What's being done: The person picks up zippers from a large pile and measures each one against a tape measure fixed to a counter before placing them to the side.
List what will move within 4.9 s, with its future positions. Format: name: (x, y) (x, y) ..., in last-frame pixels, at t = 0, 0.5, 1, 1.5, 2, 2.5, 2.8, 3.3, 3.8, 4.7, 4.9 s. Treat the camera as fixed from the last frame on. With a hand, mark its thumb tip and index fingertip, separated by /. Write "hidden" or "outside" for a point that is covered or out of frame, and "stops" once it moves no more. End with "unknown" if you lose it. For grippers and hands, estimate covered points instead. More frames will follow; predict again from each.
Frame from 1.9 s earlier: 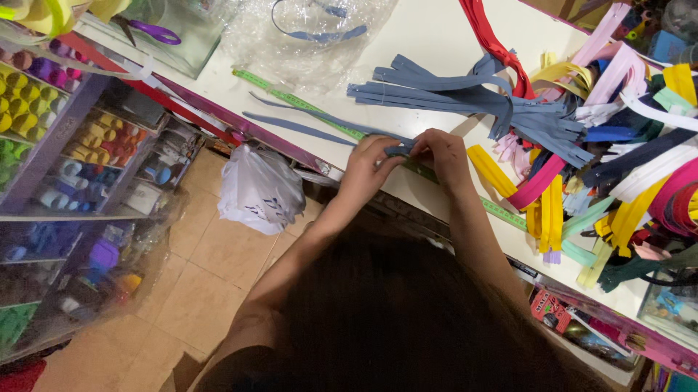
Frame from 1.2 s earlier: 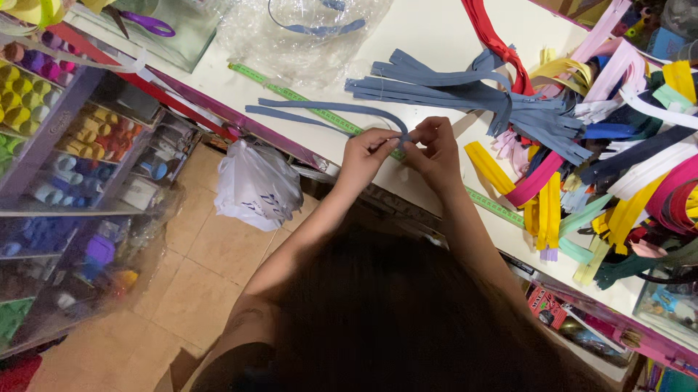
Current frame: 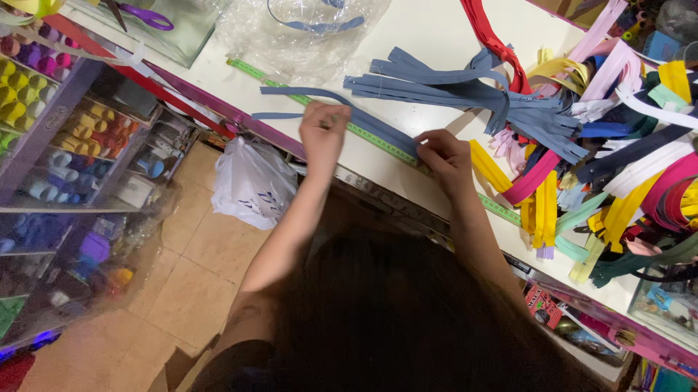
blue-grey zipper: (356, 117) (335, 131) (331, 132) (319, 126) (303, 107) (301, 105) (300, 102) (301, 103) (294, 107) (249, 62) (237, 55)
left hand: (348, 111)/(349, 109) (260, 102)/(257, 100) (262, 106)/(259, 102) (234, 109)/(249, 91) (228, 89)/(234, 67) (226, 80)/(230, 64) (229, 79)/(232, 62) (231, 79)/(231, 63) (277, 117)/(259, 89) (263, 94)/(265, 89) (251, 67)/(252, 67)
right hand: (419, 145)/(416, 138) (424, 162)/(414, 159) (411, 160)/(404, 156) (404, 164)/(398, 157) (386, 171)/(381, 164) (386, 172)/(379, 162) (388, 170)/(380, 163) (388, 168)/(382, 164) (351, 152)/(349, 136) (261, 90)/(263, 76) (254, 80)/(252, 59)

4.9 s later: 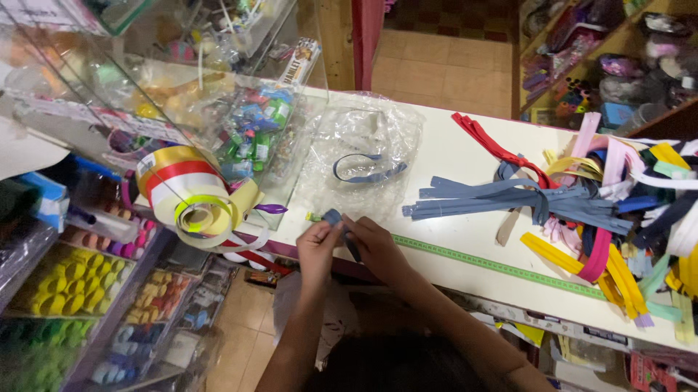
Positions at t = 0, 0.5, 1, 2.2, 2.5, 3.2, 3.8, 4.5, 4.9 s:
blue-grey zipper: (335, 220) (332, 155) (367, 164) (369, 153) (377, 162) stops
blue-grey zipper: hidden hidden hidden hidden (476, 205) (493, 210) (409, 236) (379, 251) (384, 256)
left hand: (339, 224)/(341, 223) (330, 161)/(329, 163) (349, 173)/(349, 168) (362, 153)/(366, 141) (360, 184)/(361, 177) (460, 229)/(465, 219) (404, 230)/(409, 221) (332, 244)/(322, 227) (327, 239)/(327, 230)
right hand: (349, 234)/(345, 220) (363, 228)/(360, 207) (371, 232)/(366, 218) (422, 236)/(419, 233) (484, 214)/(490, 197) (511, 208)/(515, 206) (464, 263)/(451, 271) (451, 275)/(440, 273) (442, 267)/(437, 264)

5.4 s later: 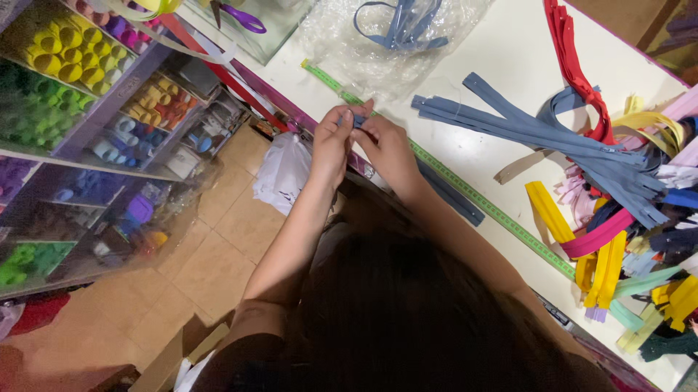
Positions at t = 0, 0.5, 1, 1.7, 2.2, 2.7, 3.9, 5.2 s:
blue-grey zipper: (423, 170) (429, 177) (363, 129) (370, 127) (372, 126) (391, 108) (365, 135) (365, 128)
left hand: (349, 109)/(361, 107) (354, 118)/(366, 120) (283, 88)/(298, 86) (301, 81)/(283, 66) (427, 159)/(431, 151) (427, 156)/(432, 148) (330, 103)/(332, 104) (294, 83)/(298, 79)
right hand: (353, 133)/(362, 128) (361, 133)/(362, 137) (397, 144)/(399, 147) (439, 163)/(440, 172) (435, 162)/(431, 171) (434, 168)/(441, 157) (426, 179)/(423, 176) (428, 190)/(427, 187)

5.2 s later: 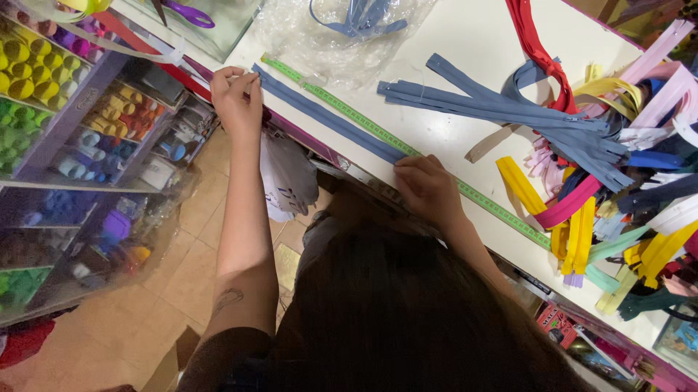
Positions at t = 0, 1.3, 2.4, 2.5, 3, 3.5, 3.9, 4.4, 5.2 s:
blue-grey zipper: (329, 119) (331, 112) (315, 99) (315, 94) (288, 60) outside outside outside outside
left hand: (252, 78)/(256, 73) (253, 71)/(259, 62) (274, 115)/(274, 112) (276, 116)/(279, 117) (287, 102)/(290, 99) (312, 15)/(310, 13) (358, 2)/outside (393, 91)/(393, 90) (556, 131)/(555, 113)
right hand: (398, 176)/(396, 172) (403, 173)/(399, 174) (355, 153)/(360, 146) (347, 152)/(352, 145) (294, 103)/(298, 83) (296, 90)/(299, 62) (369, 149)/(369, 134) (456, 152)/(461, 138) (486, 175)/(486, 167)

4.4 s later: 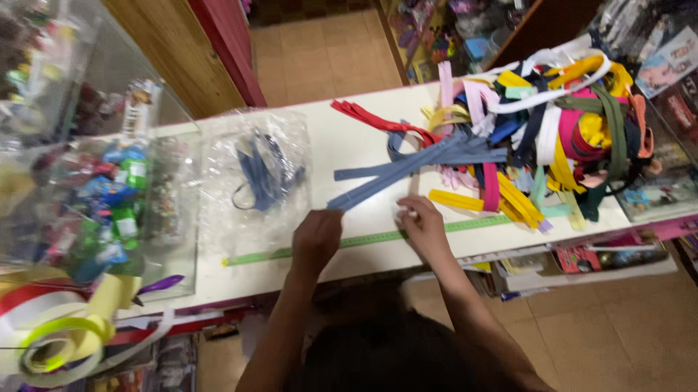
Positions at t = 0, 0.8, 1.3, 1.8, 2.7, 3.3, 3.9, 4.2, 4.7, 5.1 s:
blue-grey zipper: hidden (437, 154) (434, 151) (374, 203) (301, 265) (347, 246) (292, 270) (306, 267) (301, 268) (307, 268)
left hand: (334, 214)/(333, 213) (442, 155)/(432, 147) (447, 154)/(437, 150) (361, 186)/(349, 180) (238, 288)/(237, 286) (277, 285)/(275, 282) (228, 287)/(228, 287) (225, 281)/(227, 278) stops
right hand: (403, 214)/(397, 205) (432, 211)/(428, 207) (432, 207)/(431, 198) (403, 226)/(396, 201) (315, 275)/(308, 270) (286, 282)/(289, 284) (336, 257)/(343, 258) (340, 248)/(347, 248) (322, 264)/(331, 262) (345, 262)/(352, 258)

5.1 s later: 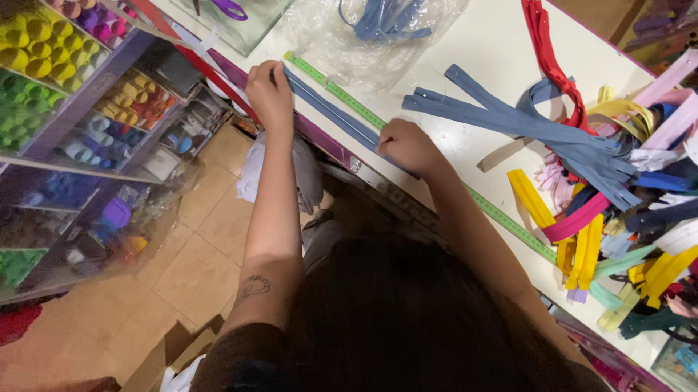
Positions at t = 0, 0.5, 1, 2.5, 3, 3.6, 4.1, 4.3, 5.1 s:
blue-grey zipper: (347, 123) (348, 122) (344, 113) (339, 127) (344, 118) (348, 113) (349, 113) (348, 113) (343, 139)
left hand: (276, 66)/(280, 64) (277, 61)/(273, 56) (387, 142)/(385, 135) (268, 78)/(266, 84) (286, 78)/(287, 73) (286, 68)/(288, 62) (285, 68)/(287, 62) (297, 77)/(291, 62) (348, 153)/(343, 132)
right hand: (382, 150)/(390, 152) (406, 166)/(419, 170) (408, 153)/(410, 152) (409, 173)/(397, 169) (411, 167)/(405, 161) (412, 166)/(412, 165) (412, 164)/(414, 165) (412, 162)/(416, 156) (349, 152)/(351, 144)

